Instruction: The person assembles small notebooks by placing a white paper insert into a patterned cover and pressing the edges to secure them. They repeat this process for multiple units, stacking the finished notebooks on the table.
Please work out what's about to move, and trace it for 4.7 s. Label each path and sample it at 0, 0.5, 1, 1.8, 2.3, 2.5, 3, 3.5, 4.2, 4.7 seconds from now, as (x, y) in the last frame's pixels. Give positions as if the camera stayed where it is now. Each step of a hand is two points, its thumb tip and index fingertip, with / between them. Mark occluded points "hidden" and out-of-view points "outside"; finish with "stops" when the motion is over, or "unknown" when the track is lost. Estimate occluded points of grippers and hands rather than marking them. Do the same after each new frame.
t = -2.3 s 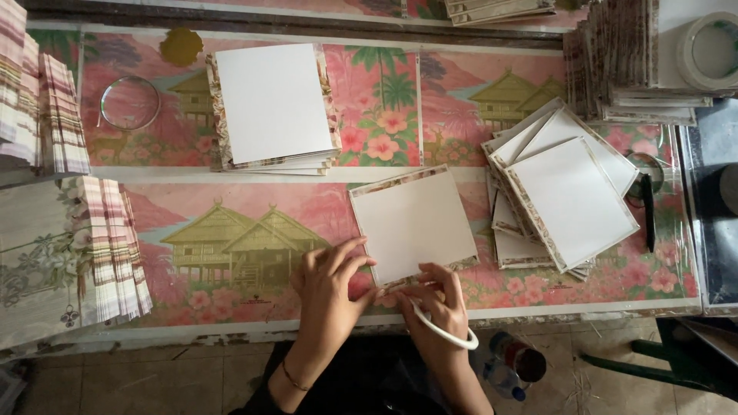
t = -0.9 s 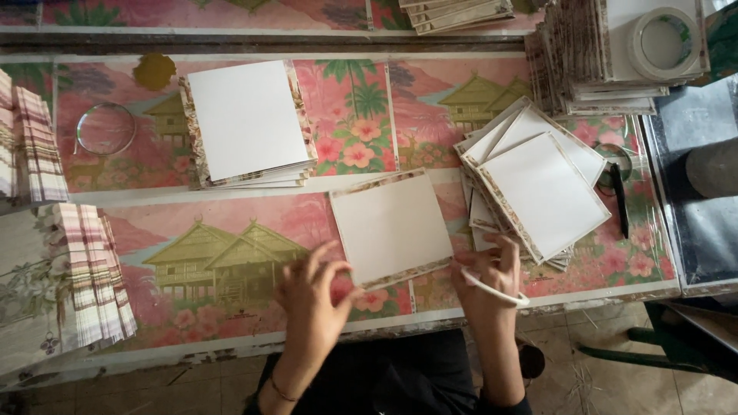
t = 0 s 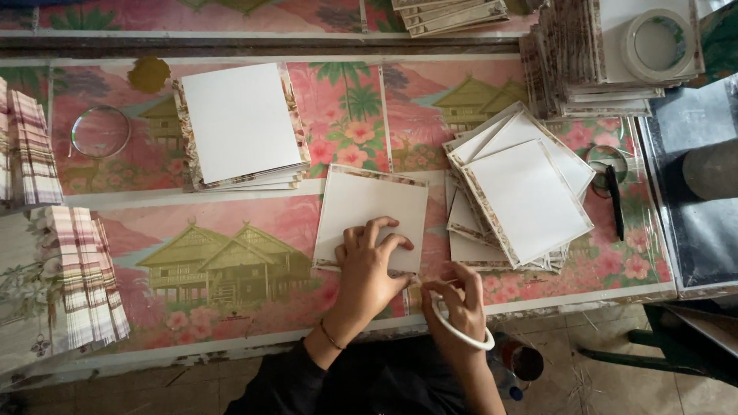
thin white tape roll: (462, 326) (485, 361) (570, 325) (481, 325) (426, 338) (406, 337) (383, 335) (420, 340) (471, 317) (402, 330)
white card with floral edges: (372, 221) (372, 253) (477, 218) (490, 194) stops
white card with floral edges: (240, 122) (240, 122) (240, 122) (350, 247) (359, 255) (362, 253) (362, 252) (362, 253) (362, 251) (374, 234)
left hand: (415, 280)/(407, 254) (418, 335)/(415, 266) (282, 229)/(300, 185) (372, 300)/(371, 284) (322, 296)/(316, 295) (322, 305)/(318, 297) (320, 311)/(320, 295) (329, 316)/(317, 299) (328, 317)/(317, 298) (350, 287)/(344, 273)
right hand: (426, 289)/(427, 285) (436, 332)/(453, 313) (522, 290)/(561, 273) (437, 280)/(435, 272) (371, 306)/(371, 303) (355, 312)/(353, 308) (337, 318)/(338, 315) (365, 311)/(372, 304) (427, 287)/(434, 288) (358, 302)/(369, 300)

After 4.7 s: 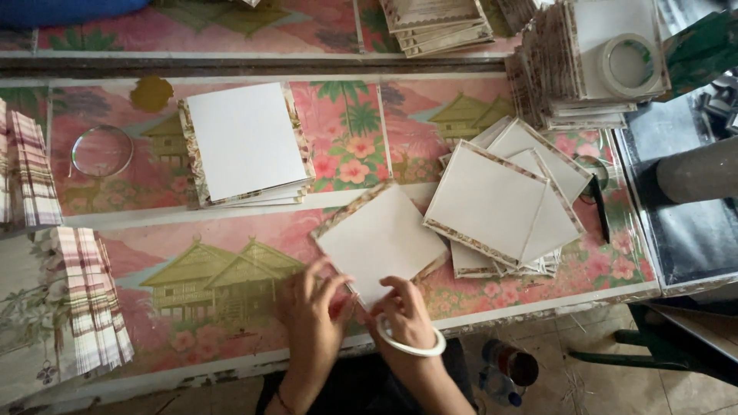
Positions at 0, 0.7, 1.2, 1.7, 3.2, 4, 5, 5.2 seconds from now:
thin white tape roll: (411, 337) (414, 343) (412, 320) (486, 294) (407, 343) (404, 317) (465, 269) (447, 299)
white card with floral edges: (379, 243) (374, 243) (375, 244) (375, 243) (359, 243) (357, 242) (359, 240) (356, 236)
left hand: (357, 297)/(352, 283) (350, 307)/(347, 283) (352, 311)/(346, 284) (353, 305)/(344, 283) (344, 300)/(334, 280) (346, 312)/(336, 281) (348, 310)/(336, 286) (307, 288)/(297, 265)
right hand: (366, 311)/(377, 308) (373, 314)/(370, 308) (372, 298)/(372, 298) (436, 278)/(441, 268) (364, 322)/(362, 312) (363, 302)/(367, 299) (434, 251)/(431, 248) (423, 278)/(424, 256)

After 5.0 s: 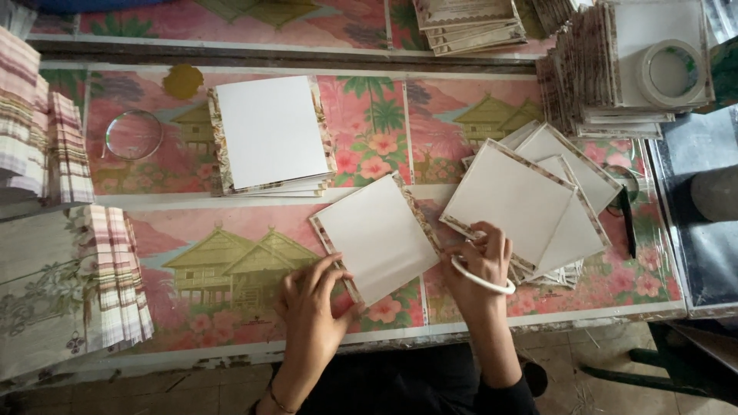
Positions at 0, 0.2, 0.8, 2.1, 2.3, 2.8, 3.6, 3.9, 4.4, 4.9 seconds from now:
thin white tape roll: (482, 276) (461, 304) (404, 339) (491, 281) (485, 280) (461, 299) (468, 317) (477, 343) (481, 362) (521, 349)
white card with floral edges: (377, 239) (374, 234) (376, 239) (376, 242) (376, 241) (367, 235) (371, 236) (372, 236) (381, 295) (421, 289)
left hand: (361, 307)/(351, 283) (322, 282)/(314, 260) (354, 290)/(349, 281) (363, 308)/(349, 286) (362, 308)/(348, 286) (327, 289)/(309, 266) (417, 283)/(407, 247) (415, 284)/(407, 247) (425, 369)/(400, 285) (392, 291)/(369, 231)
right hand: (451, 255)/(448, 252) (438, 281)/(441, 259) (351, 332)/(361, 284) (448, 262)/(455, 260) (446, 261)/(450, 259) (424, 284)/(430, 280) (430, 285)/(437, 287) (434, 306)/(438, 310) (435, 338)/(448, 315) (467, 332)/(505, 296)

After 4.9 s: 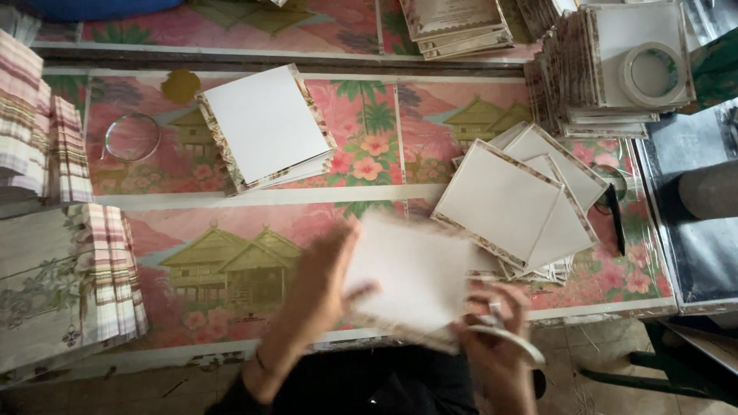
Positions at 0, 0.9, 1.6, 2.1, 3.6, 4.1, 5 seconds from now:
thin white tape roll: (507, 342) (456, 320) (353, 309) (400, 308) hidden (386, 340) (399, 306)
white card with floral edges: (406, 280) (496, 205) stops
white card with floral edges: (265, 127) (342, 235) (342, 235) (341, 236) (368, 237) (348, 234) (351, 234)
left hand: (380, 285)/(357, 227) (366, 294)/(352, 260) (299, 292)/(296, 283) (305, 296)/(300, 286) (332, 284)/(337, 275) (324, 298)/(319, 265) (335, 301)/(323, 268)
right hand: (455, 326)/(491, 290) (413, 286)/(414, 275) (313, 299)/(312, 298) (348, 288)/(375, 247) (363, 288)/(367, 286) (346, 314)/(342, 301) (353, 297)/(358, 292)

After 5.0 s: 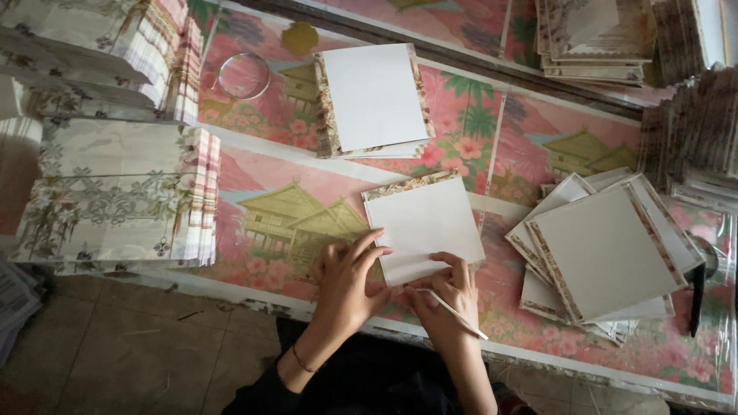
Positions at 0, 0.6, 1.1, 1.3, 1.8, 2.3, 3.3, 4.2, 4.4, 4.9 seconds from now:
thin white tape roll: (453, 315) (535, 295) (525, 293) (515, 302) (432, 328) (459, 351) (546, 298) (440, 322) (452, 345) (463, 332)
white card with floral edges: (423, 231) (431, 228) (433, 230) (435, 229) (443, 236) (442, 241) (442, 240) stops
left hand: (393, 291)/(392, 255) (395, 295)/(385, 253) (397, 297)/(384, 253) (364, 283)/(374, 242) (397, 285)/(389, 247) (391, 305)/(393, 271) (395, 307)/(394, 276) (400, 279)/(398, 264) (403, 290)/(398, 271) (399, 306)/(399, 272)
right hand: (408, 292)/(413, 288) (495, 269)/(499, 265) (486, 267)/(491, 264) (483, 275)/(491, 282) (400, 296)/(405, 297) (420, 311)/(421, 307) (501, 275)/(504, 270) (408, 298)/(410, 296) (403, 314)/(417, 283) (423, 295)/(426, 297)

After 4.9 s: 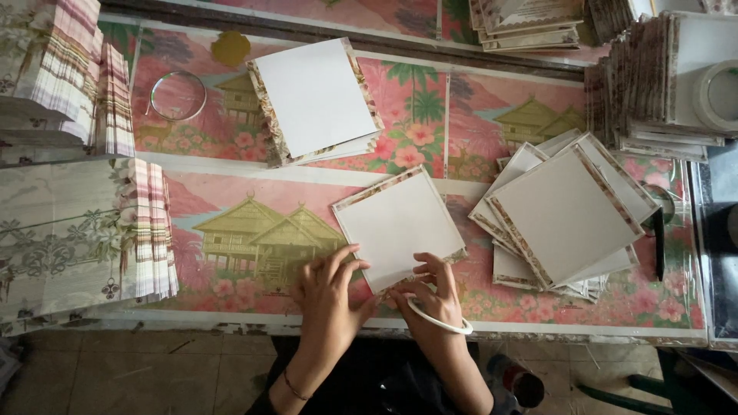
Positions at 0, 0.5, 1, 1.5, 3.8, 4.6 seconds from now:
thin white tape roll: (439, 318) (479, 295) (506, 276) (465, 302) (646, 328) (482, 324)
white card with floral edges: (399, 231) (397, 231) (398, 231) (388, 217) (594, 206) (594, 206)
white card with floral edges: (315, 99) (315, 99) (315, 99) (315, 99) (315, 99) (390, 215)
left hand: (374, 303)/(368, 270) (384, 300)/(366, 269) (373, 297)/(364, 267) (409, 267)/(410, 232) (650, 309)/(665, 153) (411, 308)/(397, 255)
right hand: (395, 289)/(398, 290) (427, 282)/(435, 271) (467, 257)/(467, 252) (427, 277)/(431, 272) (618, 270)/(659, 278) (431, 285)/(431, 276)

